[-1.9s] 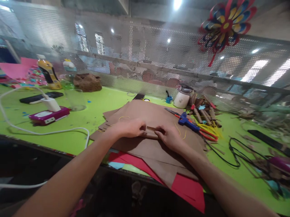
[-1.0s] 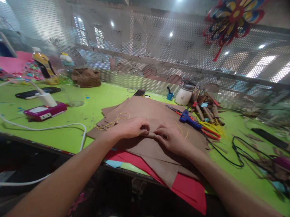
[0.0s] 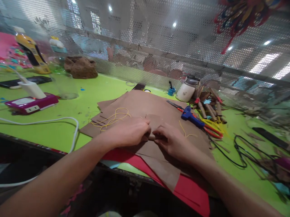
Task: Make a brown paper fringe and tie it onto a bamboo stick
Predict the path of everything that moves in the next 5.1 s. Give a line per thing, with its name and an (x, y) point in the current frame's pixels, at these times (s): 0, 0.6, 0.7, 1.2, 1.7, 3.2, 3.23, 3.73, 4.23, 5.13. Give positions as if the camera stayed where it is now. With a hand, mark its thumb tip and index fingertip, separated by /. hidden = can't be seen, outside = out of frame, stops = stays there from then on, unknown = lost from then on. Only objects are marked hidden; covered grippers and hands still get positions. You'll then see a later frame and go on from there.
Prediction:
rolled brown paper fringe: (151, 138) (149, 136) (149, 136) (150, 134) (145, 121) (155, 108) (155, 108) (157, 109) (163, 104) (161, 104)
yellow string: (116, 118) (116, 118) (116, 118) (116, 118) (116, 118) (130, 98) (131, 98) (163, 116) (171, 129) (164, 125)
small brown paper wrapping strip: (152, 139) (150, 138) (151, 138) (155, 145) stops
left hand: (149, 137)/(145, 139) (145, 138)/(146, 136) (144, 137)/(146, 137) (144, 132)/(145, 134) (123, 92)/(125, 89) (133, 80)/(131, 87) (135, 80)/(133, 88) (183, 146)/(178, 150) unknown
right hand: (158, 140)/(155, 140) (156, 140)/(153, 139) (155, 139)/(150, 136) (159, 131)/(156, 131) (157, 131)/(152, 126) (163, 125)/(160, 120) (163, 125)/(160, 119) (163, 125)/(160, 122) (167, 120)/(163, 117) (165, 121)/(161, 119)

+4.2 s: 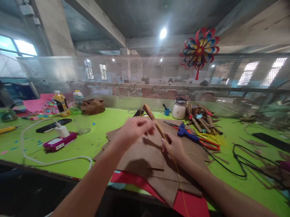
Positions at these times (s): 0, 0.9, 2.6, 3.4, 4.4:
rolled brown paper fringe: (158, 127) (156, 127) (151, 129) (150, 128) (151, 130)
yellow string: (169, 148) (161, 144) (178, 174) (181, 175) (151, 131)
right hand: (162, 139)/(160, 138) (161, 140)/(158, 139) (159, 141)/(163, 124) (164, 142)/(160, 139) (169, 142)/(167, 140)

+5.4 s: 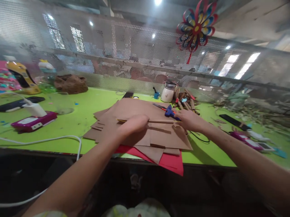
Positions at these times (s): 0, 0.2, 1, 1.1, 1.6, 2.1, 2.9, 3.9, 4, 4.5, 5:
rolled brown paper fringe: (149, 121) (149, 124) (146, 126) (145, 127) (142, 128) (142, 127) (141, 124) (140, 126) (141, 127) (141, 129) (141, 129)
yellow string: (156, 122) (157, 125) (167, 125) (168, 126) (167, 125) (161, 125) (152, 124) (155, 130) (155, 130) (156, 133) (156, 133)
small brown paper wrapping strip: (158, 139) (158, 139) (156, 139) (153, 139) (146, 138) stops
left hand: (146, 125)/(146, 127) (148, 127)/(146, 128) (144, 129)/(145, 130) (143, 129)/(144, 130) (141, 130)/(141, 132) (139, 129)/(139, 131) (140, 125)/(142, 125) (141, 126)/(142, 127) (141, 127)/(142, 128) (139, 130)/(142, 129) (139, 130)/(139, 131)
right hand: (176, 123)/(174, 120) (168, 137)/(166, 132) (162, 146)/(163, 149) (159, 144)/(159, 147) (152, 142)/(153, 145) (156, 135)/(158, 135) (164, 126)/(157, 115) (168, 128)/(166, 128) (167, 128)/(167, 129) (169, 129)/(168, 130) (173, 131)/(170, 131)

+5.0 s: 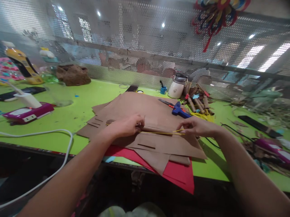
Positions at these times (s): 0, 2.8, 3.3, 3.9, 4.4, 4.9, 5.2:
rolled brown paper fringe: (142, 128) (141, 129) (142, 128) (145, 131) (145, 133) stops
yellow string: (161, 134) hidden hidden (194, 136) stops
small brown paper wrapping strip: (147, 140) (148, 130) (148, 130) (149, 131) stops
left hand: (140, 129)/(141, 130) (139, 130)/(139, 132) (140, 129)/(143, 127) (144, 133)/(145, 134) (149, 134)/(145, 136) (148, 136)/(145, 137) (150, 134)/(145, 137)
right hand: (181, 133)/(177, 132) (155, 131)/(156, 134) (153, 127)/(154, 130) (154, 128)/(151, 127) (154, 134)/(155, 140) (154, 137)/(156, 138) (155, 136)/(159, 136)

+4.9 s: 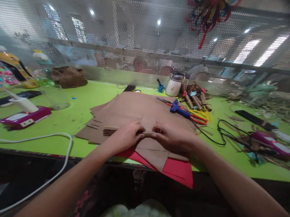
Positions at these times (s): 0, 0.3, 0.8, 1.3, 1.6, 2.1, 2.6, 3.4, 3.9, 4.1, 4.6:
rolled brown paper fringe: (144, 134) (144, 133) (144, 132) (144, 130) (144, 128) (145, 125) (146, 123) (148, 121) (149, 120) (149, 120) (148, 117)
small brown paper wrapping strip: (148, 132) (149, 132) (148, 131) (147, 128) (148, 127) (150, 125) (151, 123) (152, 122) (152, 120) stops
left hand: (146, 135)/(144, 136) (149, 133)/(144, 136) (149, 131)/(144, 130) (144, 129)/(143, 132) (144, 128)/(142, 132) (144, 126)/(143, 127) (144, 125)/(142, 126) (145, 121)/(146, 123) (145, 118)/(145, 121) stops
right hand: (152, 135)/(155, 136) (154, 135)/(157, 134) (152, 134)/(154, 137) (154, 131)/(154, 134) (154, 130)/(158, 137) (156, 127)/(157, 129) (160, 126)/(163, 132) (157, 124)/(159, 128) (157, 122)/(158, 124) (158, 122)/(158, 123) (156, 123)/(155, 122)

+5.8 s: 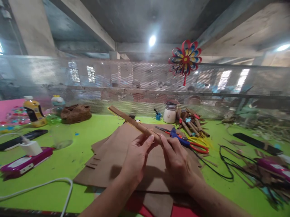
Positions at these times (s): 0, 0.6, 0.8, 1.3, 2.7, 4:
rolled brown paper fringe: (142, 128) (135, 134) (134, 133) (139, 132) (140, 130) (141, 135)
yellow string: (113, 113) (91, 118) (88, 117) (102, 111) (103, 108) (160, 171)
small brown paper wrapping strip: (153, 136) (152, 142) (151, 142) (153, 143) (153, 142) (145, 147)
left hand: (154, 138)/(155, 132) (150, 144)/(152, 136) (150, 143)/(152, 137) (151, 142)/(152, 135) (152, 144)/(154, 138) (145, 137)/(145, 135)
right hand: (166, 150)/(162, 135) (166, 154)/(161, 140) (164, 155)/(162, 140) (162, 156)/(159, 144) (160, 154)/(156, 151) (175, 137)/(177, 137)

